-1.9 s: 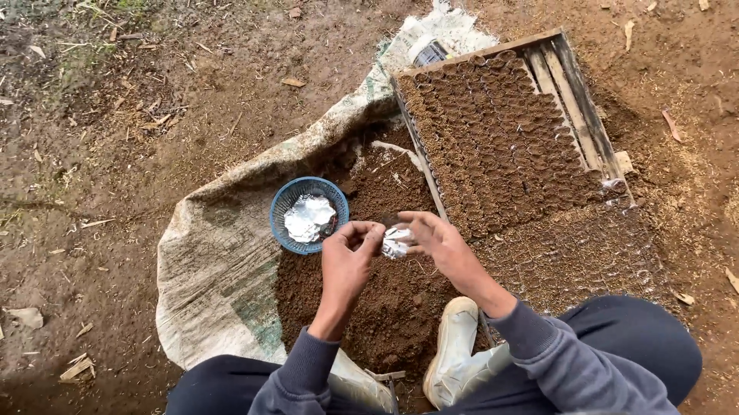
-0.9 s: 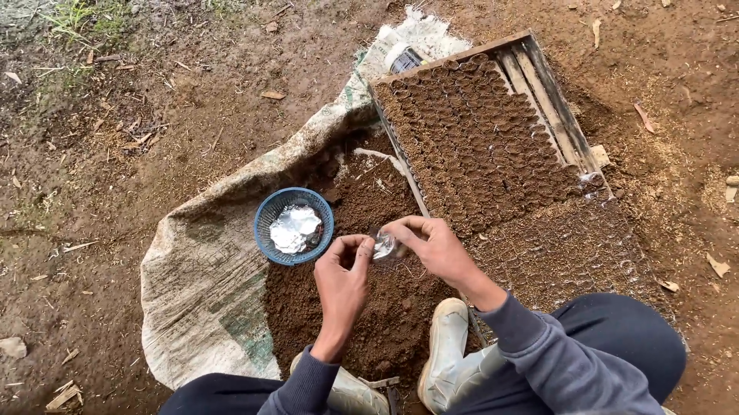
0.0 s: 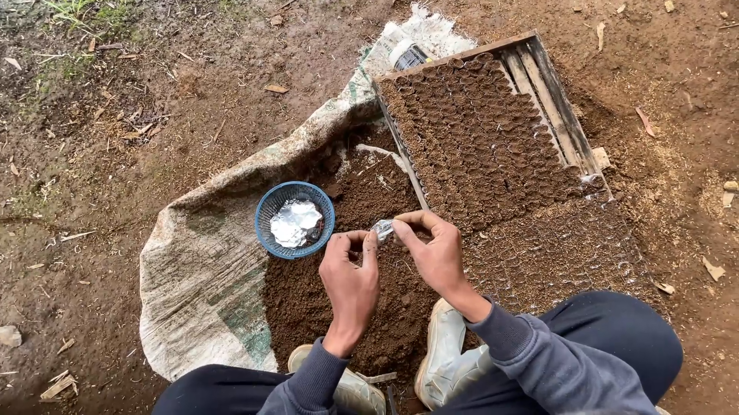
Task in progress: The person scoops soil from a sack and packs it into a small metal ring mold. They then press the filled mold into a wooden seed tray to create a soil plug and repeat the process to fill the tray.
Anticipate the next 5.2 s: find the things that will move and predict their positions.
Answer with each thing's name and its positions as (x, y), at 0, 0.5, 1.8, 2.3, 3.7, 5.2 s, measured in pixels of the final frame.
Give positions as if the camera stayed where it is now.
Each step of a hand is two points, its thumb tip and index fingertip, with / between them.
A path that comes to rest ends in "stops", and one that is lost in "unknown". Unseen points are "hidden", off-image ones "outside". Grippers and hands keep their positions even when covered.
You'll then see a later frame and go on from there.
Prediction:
small clear plastic seedling sleeve: (383, 231) (380, 236) (372, 243) (356, 234) (370, 248) (374, 260)
left hand: (368, 235)/(370, 241) (378, 247)/(388, 242) (372, 245)/(366, 236) (360, 239)/(349, 229) (373, 255)/(368, 243) (377, 253)/(362, 263)
right hand: (395, 224)/(395, 222) (393, 231)/(391, 229) (386, 239)/(382, 244) (349, 316)/(357, 273) (379, 288)/(371, 283) (396, 267)/(382, 249)

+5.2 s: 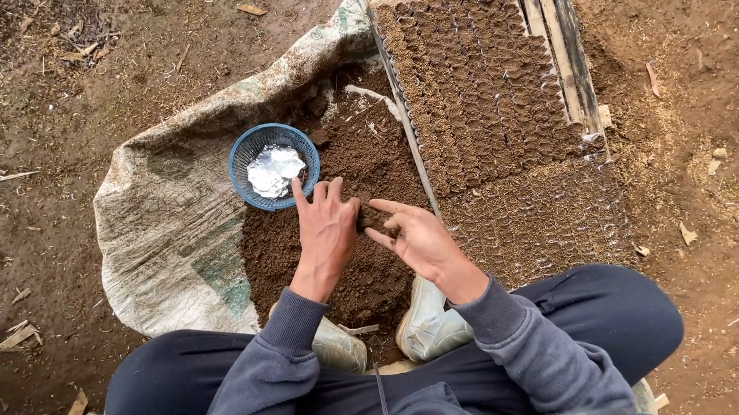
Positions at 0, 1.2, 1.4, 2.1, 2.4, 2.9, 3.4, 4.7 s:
left hand: (366, 208)/(349, 218) (357, 207)/(353, 226) (356, 206)/(351, 223) (355, 210)/(354, 222) (353, 213)/(355, 226) (359, 218)/(358, 231) (351, 223)/(359, 230) (335, 205)/(357, 208)
right hand: (388, 224)/(372, 203) (365, 209)/(361, 208) (352, 253)/(366, 223) (367, 221)/(361, 229) (387, 206)/(371, 202) (390, 209)/(370, 206) (374, 225)/(372, 206) (384, 210)/(374, 203)

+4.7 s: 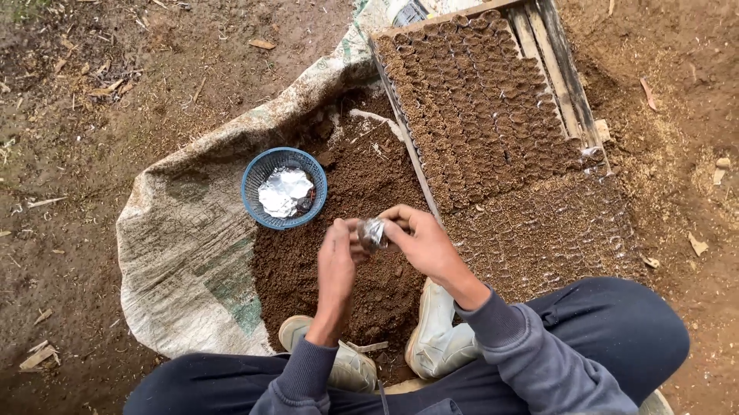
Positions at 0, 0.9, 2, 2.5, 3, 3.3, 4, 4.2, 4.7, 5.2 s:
small clear plastic seedling sleeve: (372, 233) (374, 259) (367, 251) (337, 247) (327, 248) (335, 250) (368, 266) (378, 273) stops
left hand: (340, 221)/(362, 224) (358, 229)/(388, 241) (346, 224)/(380, 235) (301, 229)/(353, 233) (289, 232)/(341, 235) (300, 230)/(348, 233) (337, 243)/(377, 252) (349, 249)/(386, 258) (349, 255)/(389, 267) (349, 251)/(391, 260)
right hand: (387, 225)/(378, 219) (382, 248)/(362, 239) (375, 251)/(373, 243) (383, 231)/(373, 223) (377, 277)/(371, 266) (368, 287)/(357, 278) (378, 269)/(367, 260) (373, 282)/(358, 270) (384, 289)/(358, 282) (384, 274)/(372, 269)

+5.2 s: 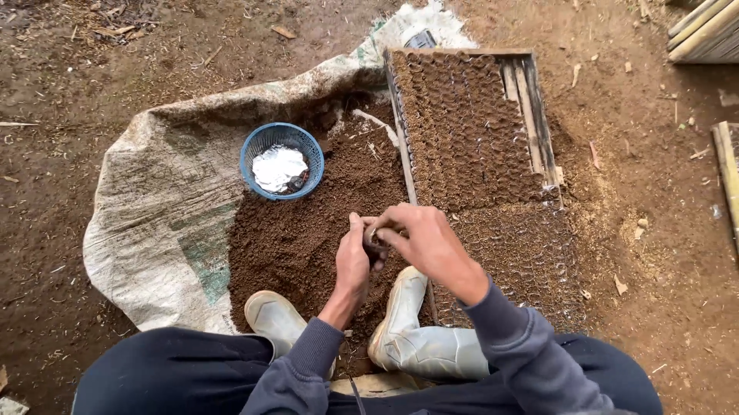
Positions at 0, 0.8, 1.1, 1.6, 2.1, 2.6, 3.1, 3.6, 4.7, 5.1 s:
small clear plastic seedling sleeve: (374, 241) (371, 246) (358, 249) (301, 244) (340, 235) (352, 241) (367, 241) stops
left hand: (352, 213)/(387, 230) (350, 235)/(377, 239) (332, 230)/(361, 235) (276, 234)/(303, 234) (316, 223)/(345, 223) (329, 224)/(356, 229) (347, 223)/(372, 228) (348, 229)/(374, 230) (341, 227)/(372, 240) (345, 227)/(371, 233)
right hand: (387, 232)/(375, 227) (383, 257)/(381, 250) (375, 247)/(363, 224) (337, 245)/(310, 226) (358, 270)/(359, 266) (373, 238)/(371, 232) (374, 236)/(366, 231) (375, 239)/(367, 230) (371, 245)/(373, 240) (376, 227)/(376, 225)

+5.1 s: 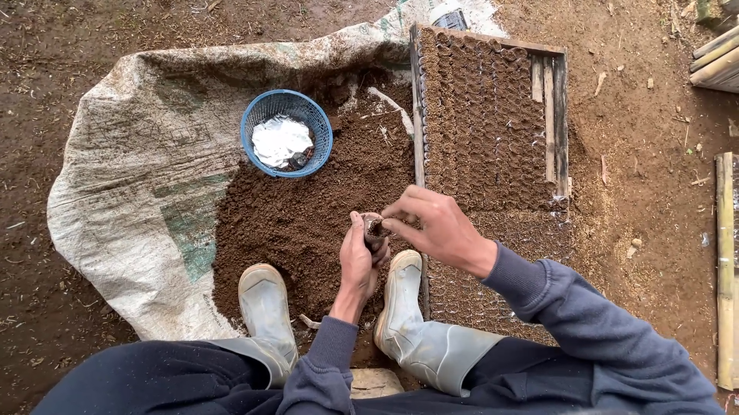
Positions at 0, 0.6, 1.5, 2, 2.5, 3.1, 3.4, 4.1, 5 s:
small clear plastic seedling sleeve: (374, 229) (337, 226) (362, 232) (366, 235) (371, 236) (384, 223) stops
left hand: (352, 216)/(379, 225) (311, 216)/(342, 232) (336, 214)/(367, 222) (342, 215)/(372, 226) (352, 212)/(374, 229) (378, 220)/(395, 214) (398, 234)/(386, 209) (395, 227)/(388, 207) (384, 226)/(384, 206)
right hand: (389, 222)/(389, 218) (372, 236)/(370, 228) (382, 239)/(380, 230) (378, 232)/(365, 227) (368, 227)/(371, 218) (396, 211)/(383, 202) (397, 234)/(387, 196) (397, 229)/(391, 215) (380, 243)/(377, 201)

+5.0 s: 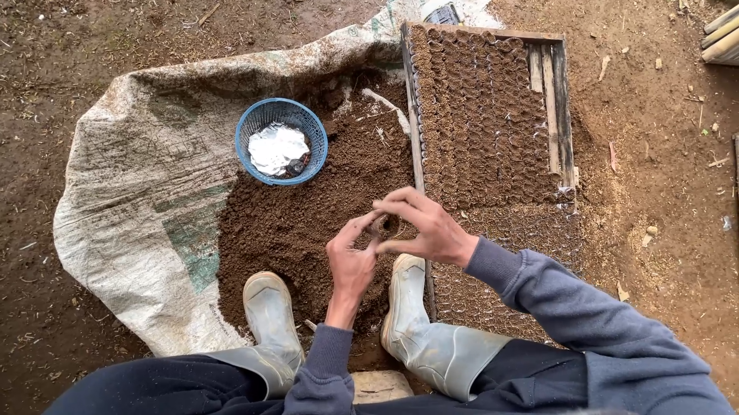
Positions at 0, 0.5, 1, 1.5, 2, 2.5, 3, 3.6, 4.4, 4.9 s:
small clear plastic seedling sleeve: (380, 227) (380, 226) (385, 225) (385, 226) (424, 223) (574, 178) (568, 183) (561, 186) (562, 179) hidden
left hand: (381, 231)/(380, 211) (393, 232)/(383, 216) (392, 233)/(387, 216) (390, 233)/(381, 216) (423, 249)/(406, 213) (410, 243)/(398, 219) (401, 240)/(391, 221) (402, 241)/(393, 222) (399, 241)/(391, 222) (373, 251)/(363, 236)
right hand: (377, 249)/(373, 207) (386, 236)/(384, 212) (390, 225)/(384, 212) (398, 225)/(388, 215) (433, 221)/(421, 216) (578, 184)/(575, 176) (569, 181)/(566, 177) (561, 186)/(553, 179) (574, 179)/(559, 162) (538, 124)/(525, 116)

